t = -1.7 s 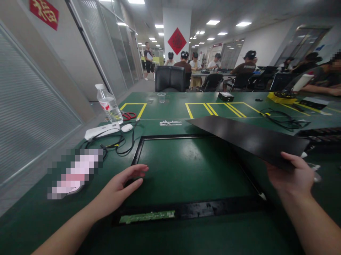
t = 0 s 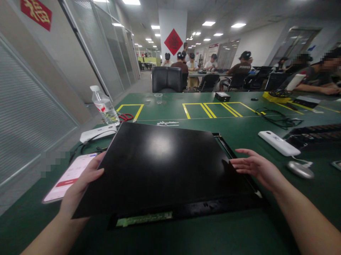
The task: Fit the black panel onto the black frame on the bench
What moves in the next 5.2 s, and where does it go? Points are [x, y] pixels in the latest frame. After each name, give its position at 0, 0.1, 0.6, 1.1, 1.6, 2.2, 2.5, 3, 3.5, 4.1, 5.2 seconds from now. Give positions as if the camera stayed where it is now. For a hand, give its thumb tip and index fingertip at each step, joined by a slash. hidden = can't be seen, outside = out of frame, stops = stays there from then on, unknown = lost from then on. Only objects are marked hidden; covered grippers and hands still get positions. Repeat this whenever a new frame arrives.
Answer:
black flat panel: [165, 166] [165, 166] [170, 166] [177, 167] [179, 167] [180, 168] [180, 168] [181, 168] [181, 169] [182, 169] [186, 173]
left hand: [107, 163]/[113, 153] [107, 163]/[112, 152] [116, 168]/[117, 153] [127, 171]/[126, 157] [130, 172]/[129, 158] [131, 172]/[130, 158] [131, 173]/[130, 158] [133, 174]/[130, 159] [135, 173]/[131, 161] [136, 174]/[131, 161] [135, 178]/[134, 169]
right hand: [242, 160]/[237, 152] [242, 160]/[236, 152] [245, 159]/[241, 153] [245, 158]/[242, 153] [243, 157]/[242, 155] [241, 159]/[239, 157] [241, 160]/[238, 159] [239, 160]/[237, 161] [238, 161]/[237, 162] [239, 160]/[237, 162] [248, 162]/[242, 162]

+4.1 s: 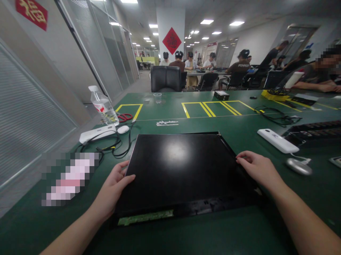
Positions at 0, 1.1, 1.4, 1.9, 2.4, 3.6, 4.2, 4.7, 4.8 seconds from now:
left hand: [139, 174]/[134, 162] [138, 178]/[137, 170] [138, 178]/[137, 170] [138, 177]/[137, 169] [137, 175]/[136, 168] [138, 182]/[138, 167] [128, 178]/[126, 168] [128, 168]/[133, 161] [129, 169]/[129, 158]
right hand: [239, 159]/[237, 160] [247, 160]/[242, 160] [248, 160]/[243, 160] [251, 160]/[245, 161] [249, 159]/[243, 159] [245, 158]/[241, 159] [240, 158]/[237, 159] [242, 157]/[238, 158] [243, 156]/[239, 157]

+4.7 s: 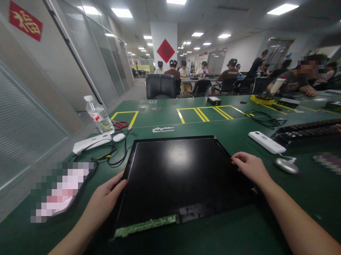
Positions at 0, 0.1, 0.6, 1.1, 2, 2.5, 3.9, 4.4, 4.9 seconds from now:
black flat panel: [182, 174] [182, 174] [182, 173] [181, 173] [180, 175] [180, 174] [170, 166] [173, 165] [197, 151]
left hand: [127, 177]/[131, 169] [127, 177]/[127, 167] [131, 182]/[127, 169] [133, 180]/[130, 168] [133, 177]/[134, 172] [135, 181]/[134, 172] unknown
right hand: [234, 159]/[231, 160] [234, 159]/[232, 160] [236, 159]/[232, 159] [235, 159]/[232, 160] [234, 160]/[231, 161] [234, 159]/[231, 160] [234, 154]/[231, 154] [241, 155]/[232, 153] [263, 153]/[258, 147]

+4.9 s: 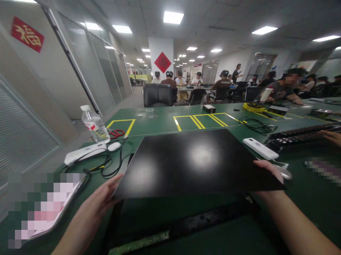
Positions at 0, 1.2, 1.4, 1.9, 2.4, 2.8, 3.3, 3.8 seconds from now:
black flat panel: [192, 161] [255, 147] [254, 147] [249, 147] stops
left hand: [110, 182]/[122, 176] [136, 215]/[146, 199] [136, 214]/[145, 199] [136, 215]/[146, 200] [136, 215]/[146, 199] [137, 215]/[147, 200] [139, 217]/[146, 196] [135, 217]/[144, 196]
right hand: [253, 162]/[248, 156] [262, 157]/[274, 157] [262, 157]/[274, 160] [258, 159]/[270, 160] stops

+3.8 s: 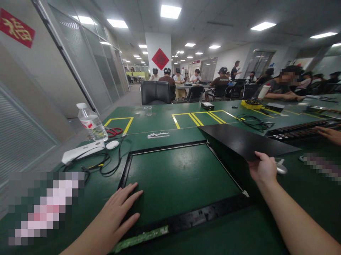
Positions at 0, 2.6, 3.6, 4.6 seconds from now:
black flat panel: [246, 141] [160, 180] [162, 178] [165, 180]
right hand: [254, 152]/[265, 153] [226, 160]/[224, 155] [228, 160]/[227, 156] [228, 160]/[227, 158]

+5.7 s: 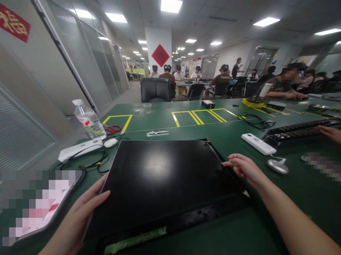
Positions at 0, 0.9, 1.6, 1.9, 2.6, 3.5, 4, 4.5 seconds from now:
black flat panel: [163, 182] [166, 182] [171, 181] [172, 182] stops
left hand: [111, 191]/[112, 170] [116, 188]/[115, 170] [122, 191]/[118, 174] [122, 191]/[120, 174] [124, 193]/[123, 173] stops

